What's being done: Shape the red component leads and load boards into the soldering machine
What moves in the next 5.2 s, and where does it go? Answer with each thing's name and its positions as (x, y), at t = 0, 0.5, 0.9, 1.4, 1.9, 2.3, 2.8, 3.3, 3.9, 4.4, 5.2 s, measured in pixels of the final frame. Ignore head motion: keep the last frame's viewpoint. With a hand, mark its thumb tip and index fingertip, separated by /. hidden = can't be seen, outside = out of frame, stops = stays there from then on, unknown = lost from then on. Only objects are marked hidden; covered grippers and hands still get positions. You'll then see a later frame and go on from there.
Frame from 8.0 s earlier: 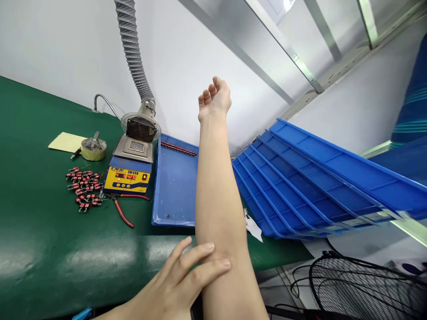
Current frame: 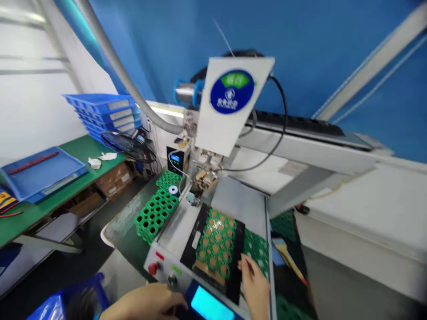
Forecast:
green circuit board panel with round holes: (216, 242) (216, 242) (216, 242) (217, 243) (221, 242) (240, 245) (266, 287) (265, 294) (263, 300) (268, 296) (249, 268)
right hand: (242, 260)/(240, 259) (241, 265)/(240, 265) (240, 253)/(241, 250) (232, 227)/(234, 222) (241, 218)/(239, 219) (266, 224)/(264, 224) (310, 291)/(312, 286) (315, 307)/(316, 305) outside outside/(318, 319) (286, 277)/(284, 276)

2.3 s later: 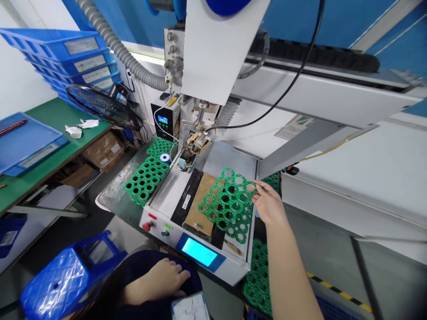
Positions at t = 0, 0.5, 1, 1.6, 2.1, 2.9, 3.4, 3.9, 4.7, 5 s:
green circuit board panel with round holes: (228, 202) (247, 233) (246, 238) (243, 242) (248, 239) (234, 219) (234, 216) (231, 217) (221, 207) (220, 205)
left hand: (183, 299)/(186, 276) (181, 300)/(185, 278) (175, 297)/(182, 275) (175, 291)/(182, 274) (174, 293)/(179, 271) (173, 292)/(177, 271) (172, 292)/(175, 270) (171, 295)/(175, 273) (173, 290)/(178, 270) (172, 265)/(182, 253)
right hand: (255, 182)/(253, 182) (287, 234)/(289, 230) (288, 245)/(289, 243) (289, 263)/(286, 257) (296, 256)/(287, 251) (266, 224)/(264, 223) (268, 218)/(265, 217) (268, 214)/(267, 213) (252, 193)/(248, 193) (251, 190)/(247, 191)

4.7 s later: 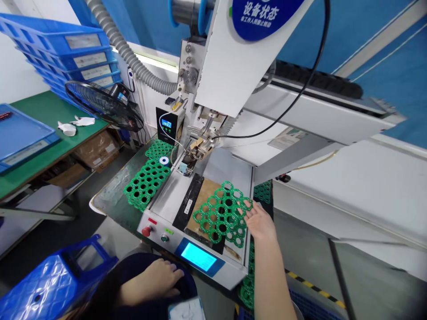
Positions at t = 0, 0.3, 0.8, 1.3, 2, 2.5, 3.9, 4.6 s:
green circuit board panel with round holes: (222, 212) (222, 211) (203, 227) (188, 234) (187, 235) (191, 234) (185, 239) (184, 240)
left hand: (176, 298)/(181, 277) (178, 273)/(186, 260) (172, 227)/(176, 220) (175, 241)/(182, 229) (174, 236)/(178, 229) (175, 233)/(178, 229) (169, 235)/(172, 235) (168, 235)/(168, 234)
right hand: (252, 200)/(248, 200) (252, 197)/(248, 198) (230, 201)/(230, 200) (214, 204)/(214, 202) (209, 204)/(210, 204) (214, 207)/(214, 208) (209, 210)/(207, 211) (207, 209)/(206, 211)

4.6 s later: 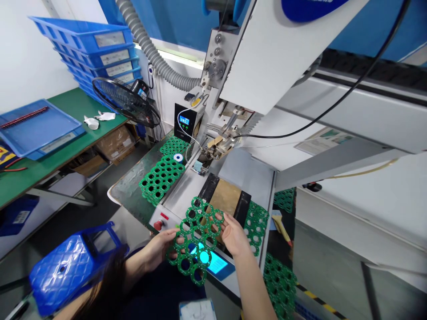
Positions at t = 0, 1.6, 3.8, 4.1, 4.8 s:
green circuit board panel with round holes: (196, 239) (170, 228) hidden hidden hidden
left hand: (181, 232)/(180, 231) (156, 214)/(172, 222) outside/(251, 318) (243, 309)/(238, 302) (239, 297)/(235, 293)
right hand: (222, 211)/(220, 213) (194, 200)/(194, 199) (266, 227)/(270, 223) (268, 230)/(267, 228) (270, 236)/(267, 239)

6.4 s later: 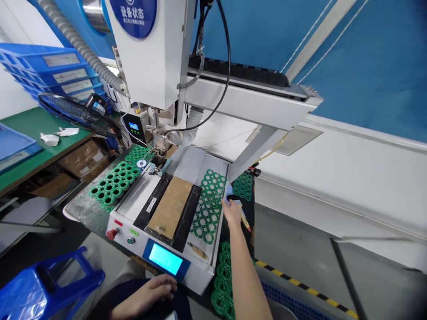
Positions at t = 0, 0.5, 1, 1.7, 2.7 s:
green circuit board panel with round holes: (206, 219) (209, 223) (211, 221) (168, 200) (167, 201)
left hand: (173, 287)/(177, 285) (175, 286)/(179, 286) (173, 278)/(179, 278) (170, 231)/(168, 208) (176, 233)/(170, 206)

